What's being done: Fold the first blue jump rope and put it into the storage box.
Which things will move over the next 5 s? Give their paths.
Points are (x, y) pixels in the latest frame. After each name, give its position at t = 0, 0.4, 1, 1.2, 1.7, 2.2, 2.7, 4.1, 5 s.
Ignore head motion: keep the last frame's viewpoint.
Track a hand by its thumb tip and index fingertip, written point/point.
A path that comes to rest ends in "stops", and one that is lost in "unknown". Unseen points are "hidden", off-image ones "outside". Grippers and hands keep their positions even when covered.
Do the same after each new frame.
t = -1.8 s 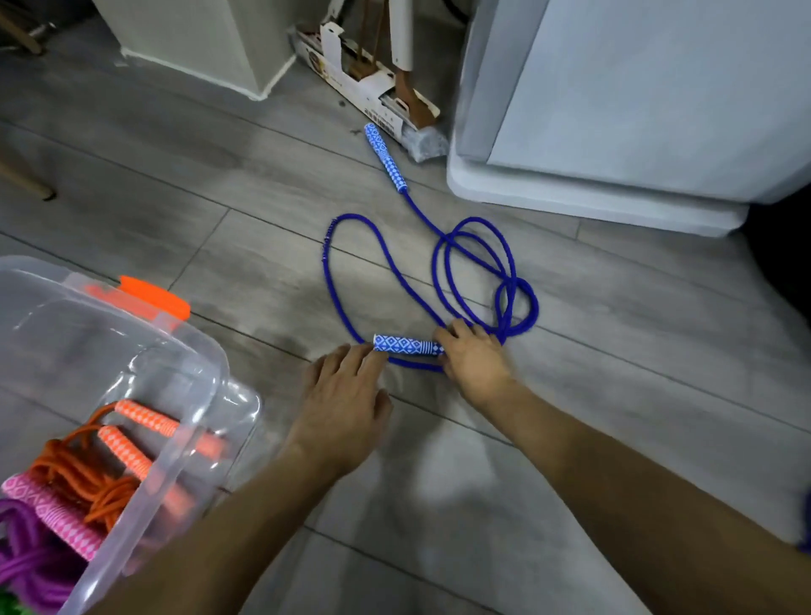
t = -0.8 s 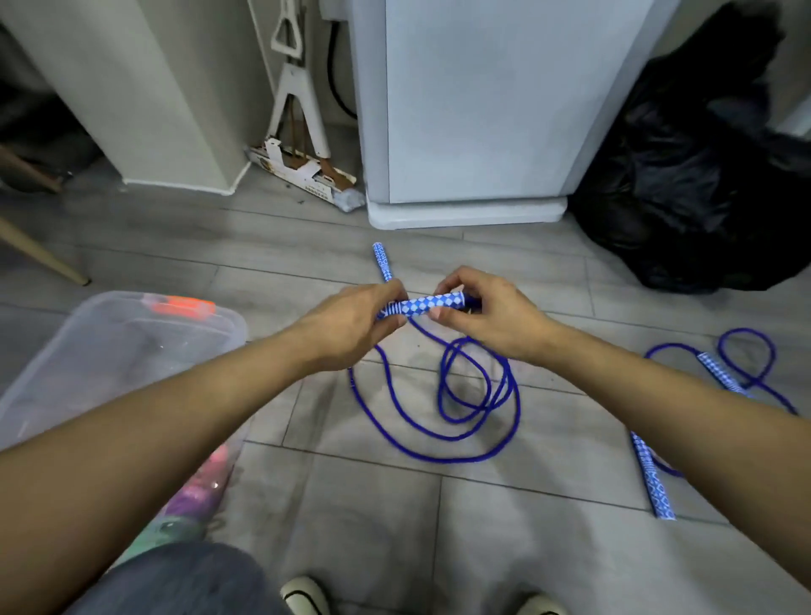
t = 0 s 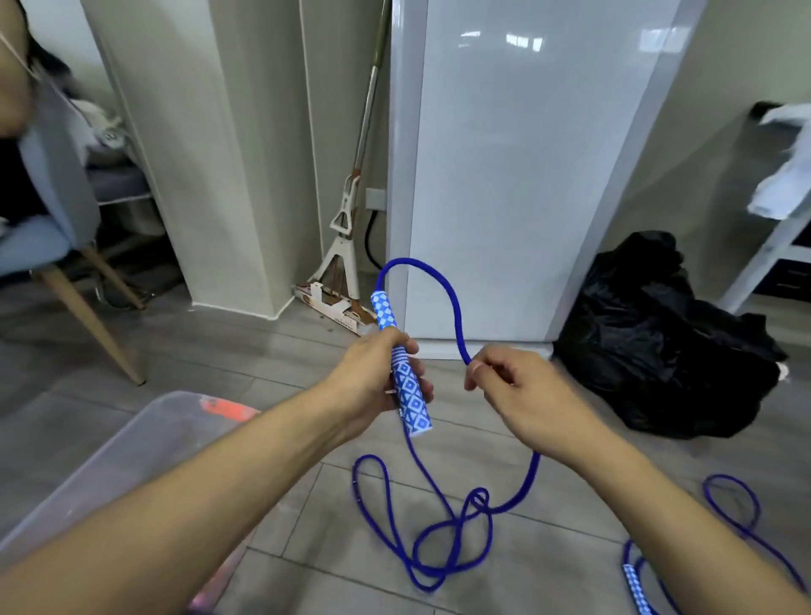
blue jump rope with patterned handles: (431, 425) (426, 444) (428, 448) (434, 449) (406, 460) (389, 445) (386, 445) (399, 432) (398, 416)
left hand: (400, 340)/(410, 351) (418, 380)/(424, 375) (378, 374)/(388, 389) (421, 368)/(432, 394) (332, 336)/(342, 350) (387, 356)/(413, 372) (394, 346)/(411, 368) (412, 357)/(422, 386) (407, 362)/(415, 370)
right hand: (468, 372)/(467, 395) (460, 349)/(449, 372) (516, 318)/(506, 338) (511, 317)/(499, 335) (488, 355)/(492, 387) (416, 378)/(418, 406) (398, 388)/(400, 419) (423, 358)/(420, 385) (433, 354)/(433, 384)

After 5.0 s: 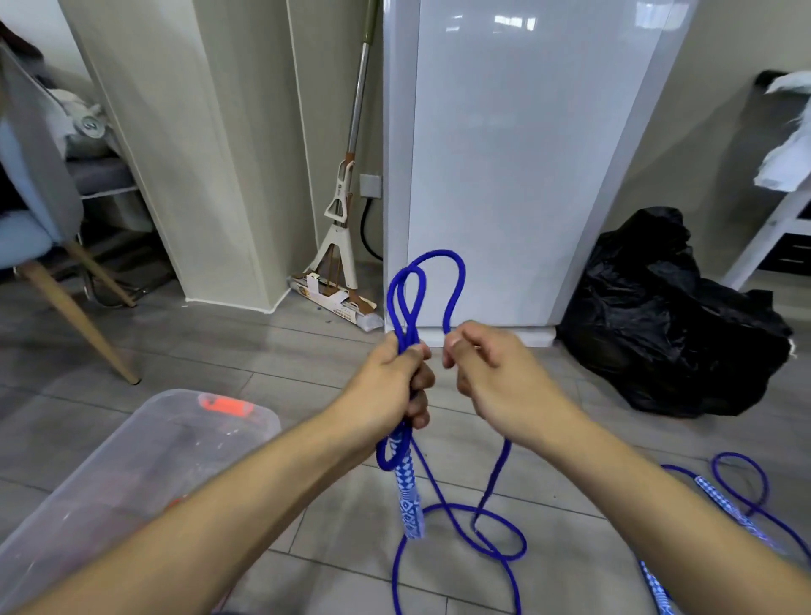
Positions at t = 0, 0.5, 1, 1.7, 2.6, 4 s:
blue jump rope with patterned handles: (412, 406) (419, 412) (348, 389) (428, 396) (413, 380) (361, 386)
left hand: (419, 348)/(429, 357) (434, 353)/(452, 367) (309, 333)/(316, 330) (435, 353)/(453, 368) (422, 341)/(434, 353) (359, 329)/(376, 341)
right hand: (447, 339)/(449, 371) (429, 377)/(420, 381) (516, 419)/(535, 451) (457, 342)/(462, 375) (475, 319)/(472, 352) (506, 340)/(506, 374)

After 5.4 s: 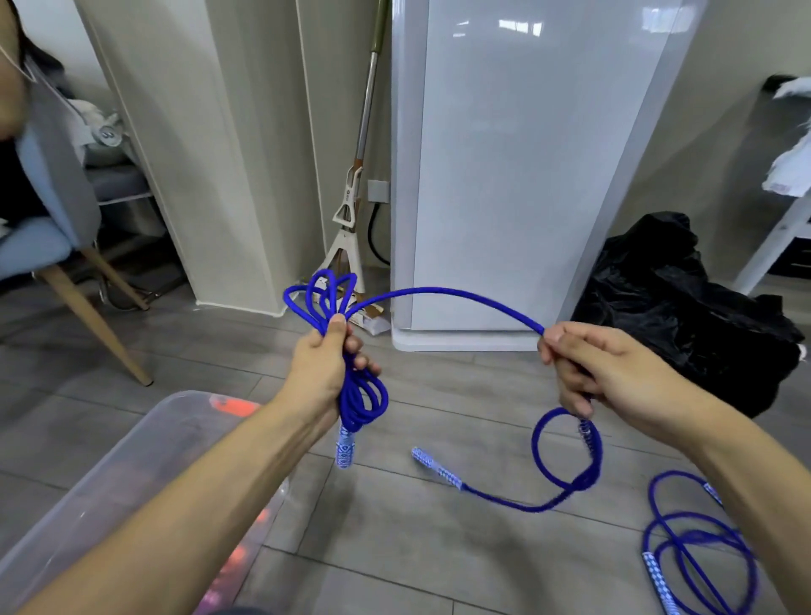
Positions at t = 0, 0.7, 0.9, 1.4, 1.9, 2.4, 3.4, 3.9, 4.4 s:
blue jump rope with patterned handles: (361, 368) (423, 376) (418, 375) (344, 361) (342, 371) (322, 369) (396, 338) (377, 352) (429, 386)
left hand: (345, 316)/(356, 330) (432, 330)/(449, 346) (434, 329)/(451, 350) (314, 302)/(329, 314) (305, 298)/(318, 310) (287, 297)/(297, 309) (391, 319)/(390, 337) (373, 330)/(380, 341) (445, 341)/(454, 364)
right hand: (544, 332)/(544, 365) (434, 357)/(432, 383) (434, 363)/(436, 398) (466, 402)/(501, 441) (519, 407)/(489, 396) (499, 428)/(507, 460) (486, 390)/(489, 399) (524, 328)/(516, 359) (441, 366)/(446, 392)

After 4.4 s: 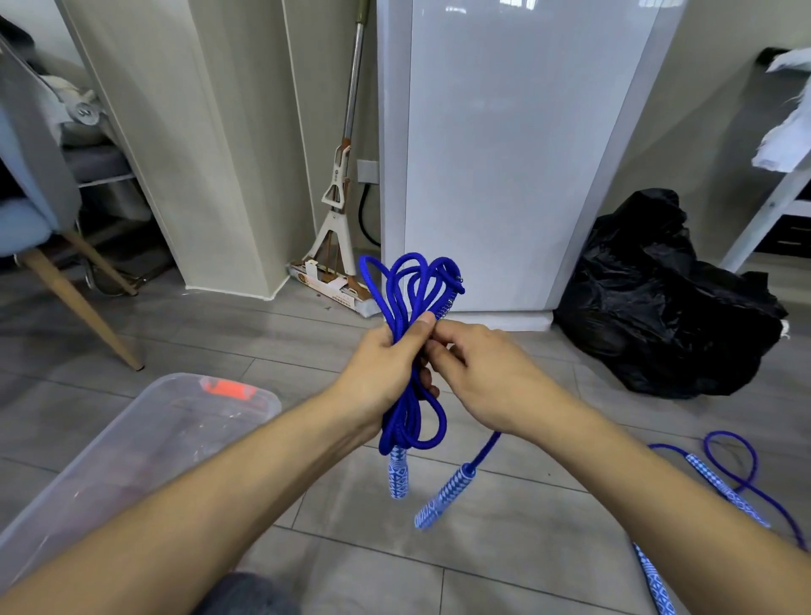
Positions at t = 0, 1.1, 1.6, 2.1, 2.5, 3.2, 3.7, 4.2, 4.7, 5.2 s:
blue jump rope with patterned handles: (412, 361) (340, 345) (392, 365) (394, 346) (507, 422) (412, 328) (509, 417) (405, 335) (467, 404) (445, 359)
left hand: (427, 317)/(436, 339) (348, 319)/(356, 325) (408, 323)/(405, 342) (388, 350)/(382, 355) (492, 434)/(487, 412) (410, 342)/(390, 314) (488, 441)/(481, 409) (406, 344)/(379, 341) (442, 409)/(430, 419) (438, 339)/(460, 355)
right hand: (423, 342)/(428, 367) (540, 381)/(543, 399) (459, 358)/(462, 378) (499, 361)/(495, 374) (493, 306)/(490, 314) (435, 382)/(448, 391) (491, 332)/(494, 332) (432, 393)/(428, 406) (474, 357)/(483, 349) (467, 352)/(463, 372)

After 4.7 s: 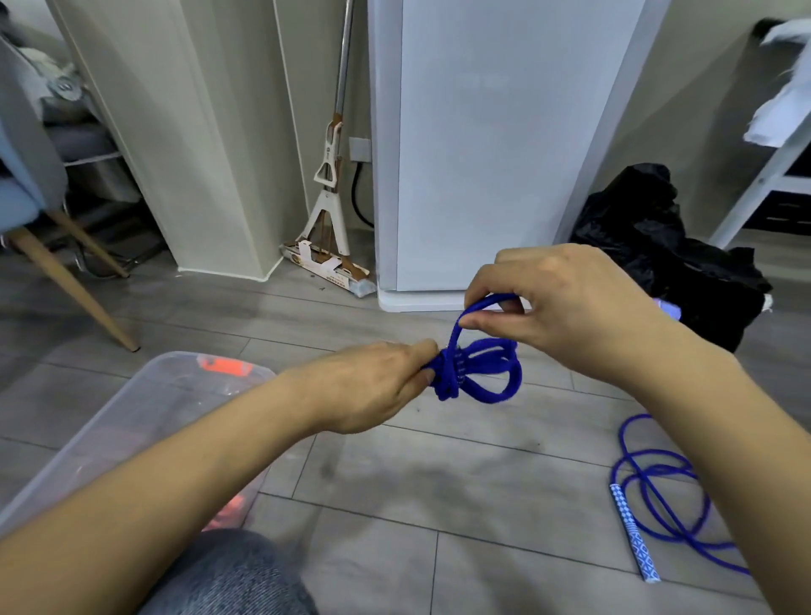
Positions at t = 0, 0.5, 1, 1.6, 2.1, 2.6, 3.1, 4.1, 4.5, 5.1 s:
blue jump rope with patterned handles: (459, 365) (438, 324) (375, 306) (387, 311) (418, 312) (421, 310) (422, 313) (410, 296) (403, 311) (413, 302)
left hand: (435, 372)/(424, 382) (431, 304)/(452, 320) (371, 292)/(387, 300) (385, 298)/(399, 306) (410, 301)/(423, 309) (409, 297)/(426, 307) (413, 305)/(428, 308) (401, 290)/(420, 302) (397, 292)/(415, 308) (404, 296)/(419, 303)
right hand: (464, 318)/(474, 312) (459, 317)/(455, 337) (463, 371)/(437, 361) (444, 291)/(442, 305) (448, 275)/(460, 281) (457, 269)/(469, 272) (484, 258)/(492, 273) (469, 271)/(480, 281) (459, 294)/(456, 306) (486, 270)/(488, 284)

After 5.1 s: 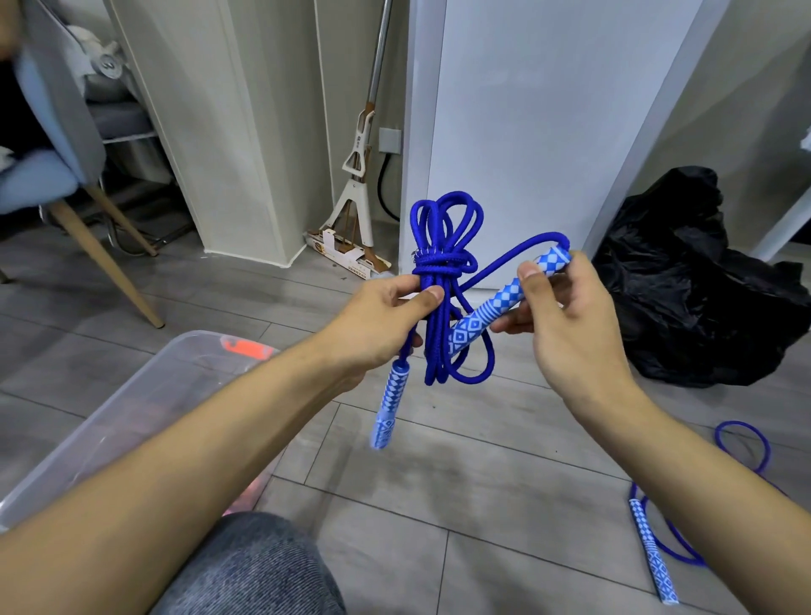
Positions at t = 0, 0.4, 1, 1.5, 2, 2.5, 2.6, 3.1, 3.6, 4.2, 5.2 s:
blue jump rope with patterned handles: (446, 294) (438, 295) (435, 290) (406, 275) (392, 295) (439, 286) (448, 290) (453, 348) (420, 325) (383, 328) (377, 344)
left hand: (437, 288)/(452, 296) (425, 277)/(447, 289) (423, 266)/(436, 269) (409, 274)/(406, 272) (399, 289)/(402, 292) (451, 286)/(447, 301) (454, 304)/(444, 339) (478, 374)/(485, 336) (439, 273)/(447, 290) (404, 282)/(400, 305) (364, 314)/(376, 315)
right hand: (527, 265)/(527, 280) (510, 271)/(508, 287) (483, 287)/(470, 275) (471, 306)/(462, 329) (432, 366)/(415, 345) (440, 317)/(442, 339) (460, 315)/(462, 346) (478, 334)/(500, 374) (499, 303)/(520, 356) (483, 357)/(503, 389) (384, 321)/(382, 323)

